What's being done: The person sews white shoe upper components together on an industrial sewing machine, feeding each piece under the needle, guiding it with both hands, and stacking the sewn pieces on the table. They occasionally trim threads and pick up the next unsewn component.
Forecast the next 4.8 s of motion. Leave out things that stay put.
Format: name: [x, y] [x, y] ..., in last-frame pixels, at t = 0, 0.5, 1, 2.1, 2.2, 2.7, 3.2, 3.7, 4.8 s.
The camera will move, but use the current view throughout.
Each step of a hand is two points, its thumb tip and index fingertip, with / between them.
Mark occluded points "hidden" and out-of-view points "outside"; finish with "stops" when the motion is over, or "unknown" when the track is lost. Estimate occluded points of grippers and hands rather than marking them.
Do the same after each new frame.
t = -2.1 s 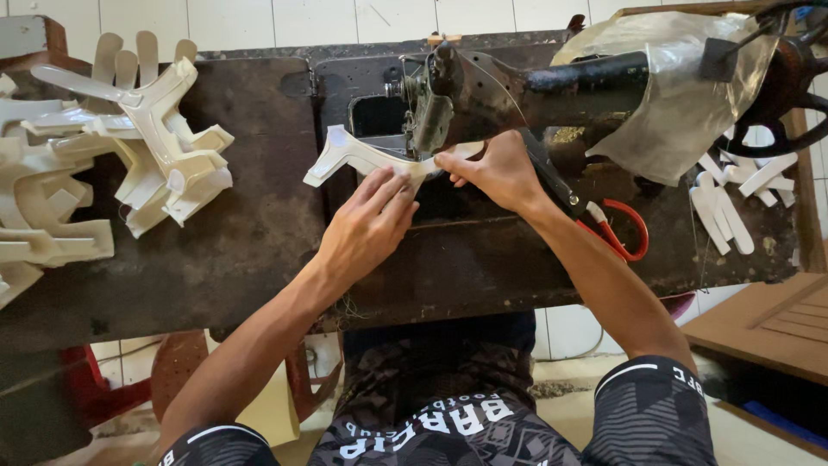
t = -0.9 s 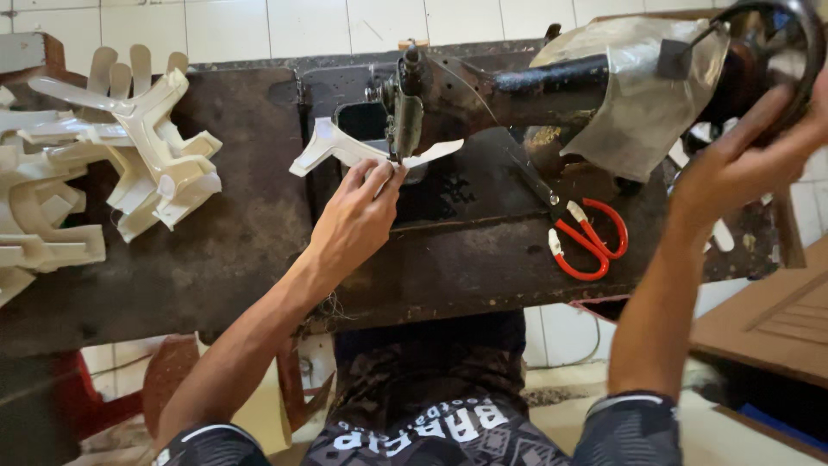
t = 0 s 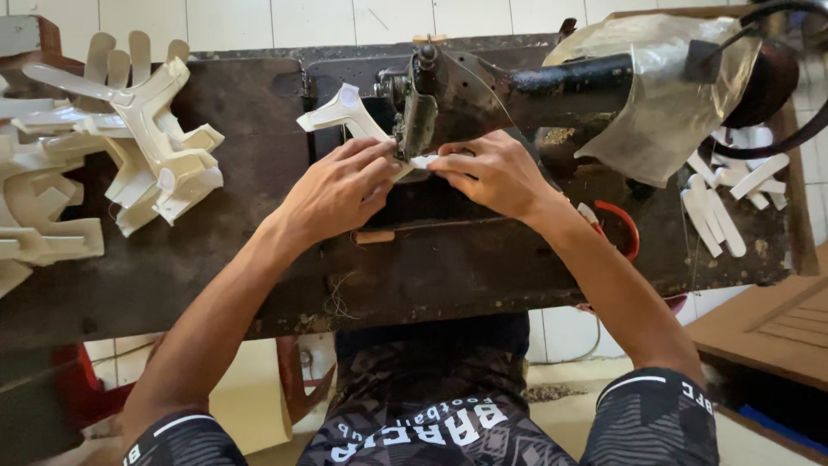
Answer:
white shoe upper piece with strap: [367, 126] [365, 125] [365, 124] [408, 184] [410, 183] [407, 182] [407, 176] [405, 173] [436, 187]
left hand: [385, 189]/[395, 166] [386, 184]/[393, 163] [384, 184]/[396, 165] [401, 193]/[402, 175] [395, 194]/[402, 174] [385, 204]/[398, 175] [390, 181]/[395, 164] [392, 175]/[389, 165] [383, 164]/[385, 151]
right hand: [442, 178]/[433, 169] [444, 166]/[431, 156] [442, 165]/[431, 155] [435, 117]/[453, 48] [437, 121]/[449, 64] [446, 130]/[439, 114] [444, 128]/[435, 119] [442, 128]/[434, 113] [442, 128]/[435, 120]

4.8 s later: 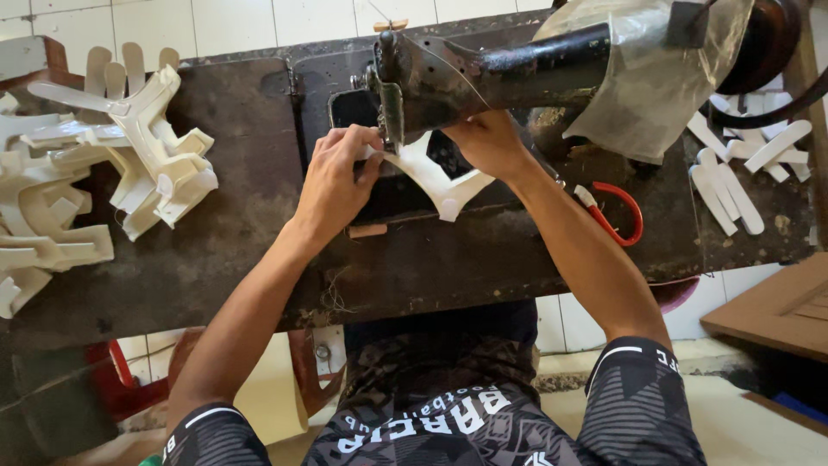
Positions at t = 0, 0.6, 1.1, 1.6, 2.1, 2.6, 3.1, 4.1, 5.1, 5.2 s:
white shoe upper piece with strap: [430, 177] [429, 172] [434, 162] [394, 160] [394, 157] [394, 155] [390, 149] [376, 97] [356, 69] [347, 72]
left hand: [375, 157]/[374, 144] [371, 158]/[376, 148] [383, 160]/[367, 151] [400, 176]/[378, 135] [398, 175]/[381, 135] [399, 183]/[378, 136] [393, 192]/[377, 131] [391, 171]/[381, 128] [387, 157]/[385, 137] [385, 159]/[385, 136]
right hand: [434, 117]/[427, 109] [432, 115]/[425, 103] [432, 115]/[431, 117] [429, 113]/[425, 75] [431, 118]/[435, 59] [427, 173]/[420, 160] [427, 182]/[411, 162] [425, 173]/[415, 158] [439, 130]/[445, 143] [438, 128]/[455, 149]

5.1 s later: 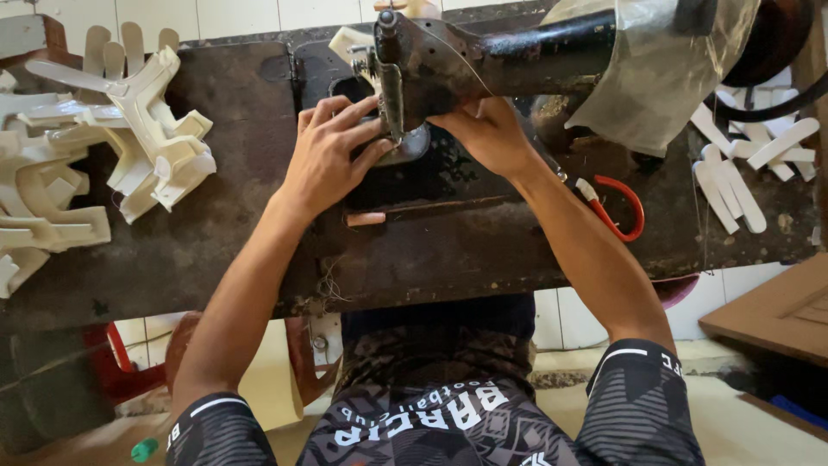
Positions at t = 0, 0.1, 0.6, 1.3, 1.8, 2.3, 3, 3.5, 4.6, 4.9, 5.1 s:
white shoe upper piece with strap: [358, 54] [349, 58] [309, 94] [307, 195] [384, 218] [404, 208] [396, 178] [393, 165] [385, 156] [370, 137] [366, 127]
left hand: [387, 146]/[386, 125] [386, 147]/[386, 124] [384, 164]/[376, 131] [411, 183]/[382, 146] [392, 199]/[390, 178] [398, 200]/[398, 172] [397, 175]/[381, 141] [393, 159]/[374, 132] [406, 175]/[377, 137] [389, 165]/[368, 128] [381, 160]/[363, 123]
right hand: [441, 120]/[446, 133] [440, 117]/[456, 139] [437, 120]/[429, 116] [437, 116]/[423, 107] [431, 133]/[442, 137] [424, 167]/[407, 150] [428, 171]/[408, 152] [432, 163]/[411, 148] stops

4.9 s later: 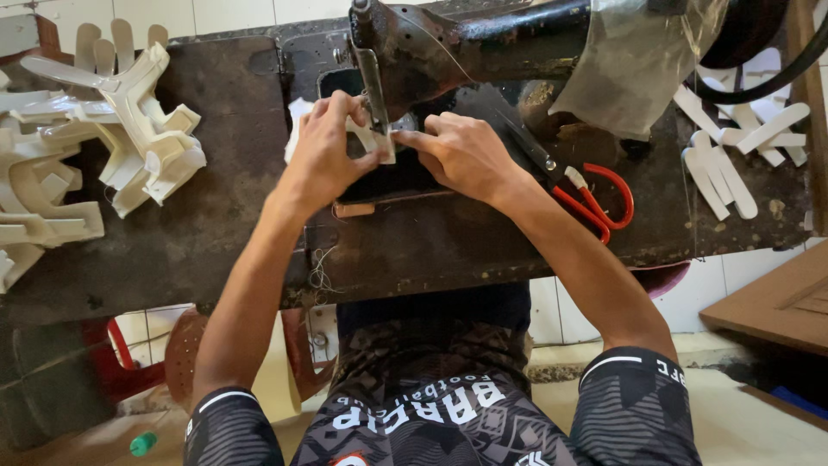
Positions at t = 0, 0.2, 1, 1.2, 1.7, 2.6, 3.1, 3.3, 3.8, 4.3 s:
white shoe upper piece with strap: [360, 129] [356, 120] [341, 112] [332, 127] [347, 83] [334, 81] stops
white shoe upper piece: hidden hidden hidden hidden outside outside [211, 253] [345, 251] [397, 205] [340, 223]
black sewing machine handwheel: [761, 22] [761, 22] [773, 18] [772, 7] stops
left hand: [379, 157]/[358, 120] [372, 153]/[353, 115] [360, 63]/[357, 64] [342, 56]/[354, 74] [340, 125]/[312, 59] outside [204, 221]/[163, 200] [324, 216]/[324, 195] [334, 197]/[355, 179] [371, 221]/[353, 200]
right hand: [423, 154]/[397, 136] [422, 154]/[400, 134] outside [683, 79]/[678, 87] [391, 215]/[390, 198] [336, 228]/[332, 213] [270, 272]/[265, 209] [338, 194]/[341, 180] [425, 171]/[396, 168] [397, 208]/[393, 192]

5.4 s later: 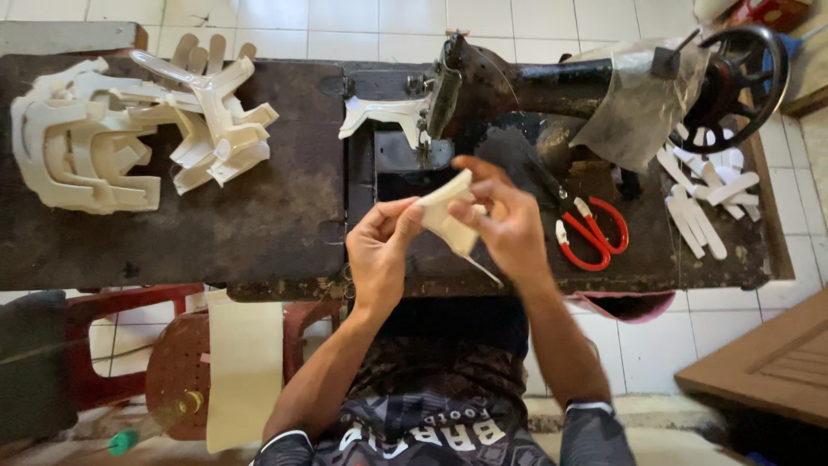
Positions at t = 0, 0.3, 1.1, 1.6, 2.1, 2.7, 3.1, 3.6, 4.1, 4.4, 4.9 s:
white shoe upper piece with strap: [388, 113] [388, 113] [388, 113] [388, 113] [388, 113] [388, 113] [393, 92] [395, 81] [167, 37] [199, 86] [187, 79]
white shoe upper piece: [446, 214] [446, 208] [456, 191] [458, 188] [457, 185] [456, 177] [448, 169] stops
red-handled scissors: [569, 205] [569, 205] [569, 205] [569, 205] [569, 205] [570, 211] [538, 210] [490, 173] [511, 185] [513, 185] [526, 193]
left hand: [417, 212]/[419, 203] [418, 215]/[418, 200] [424, 198]/[422, 187] [425, 192]/[422, 182] [421, 189]/[419, 180] [416, 178]/[416, 166] [405, 98]/[395, 82] [418, 83]/[414, 72] [177, 40]/[159, 60] [220, 92]/[166, 85] [182, 79]/[146, 73]
right hand: [454, 209]/[460, 197] [428, 194]/[446, 181] [464, 114]/[465, 76] [460, 131]/[456, 112] [501, 163]/[504, 136] [571, 242]/[585, 211] [524, 232]/[546, 207] [478, 195]/[508, 183] [500, 200]/[524, 177] [502, 201]/[526, 177] [528, 211]/[548, 180]

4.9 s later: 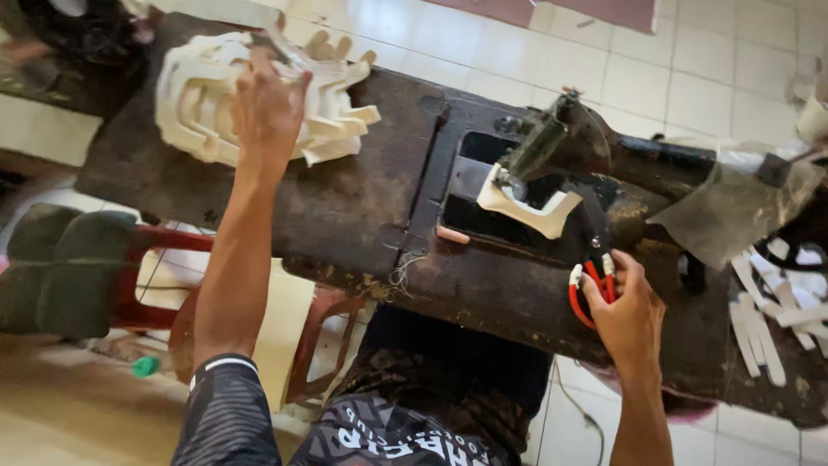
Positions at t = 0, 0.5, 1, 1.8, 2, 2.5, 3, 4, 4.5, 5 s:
white shoe upper piece: [524, 215] [538, 215] [538, 203] [520, 222] [522, 225] [520, 223] [518, 225] [504, 219] stops
red-handled scissors: [594, 259] [677, 264] stops
left hand: [314, 72]/[287, 60] [505, 222]/[525, 199] [511, 211]/[524, 192] [508, 243]/[527, 222] [505, 251]/[524, 224] [505, 251]/[524, 224] [498, 245]/[513, 226] [478, 230]/[497, 215] [486, 249]/[504, 232] [483, 240]/[514, 223]
right hand: [586, 277]/[616, 253] [540, 246]/[571, 210] [525, 212]/[530, 200] [549, 201]/[550, 196] [547, 195]/[549, 203] [541, 204]/[540, 211] [536, 205]/[538, 213] [509, 260]/[517, 246] [517, 259]/[522, 248] [526, 250]/[528, 235]

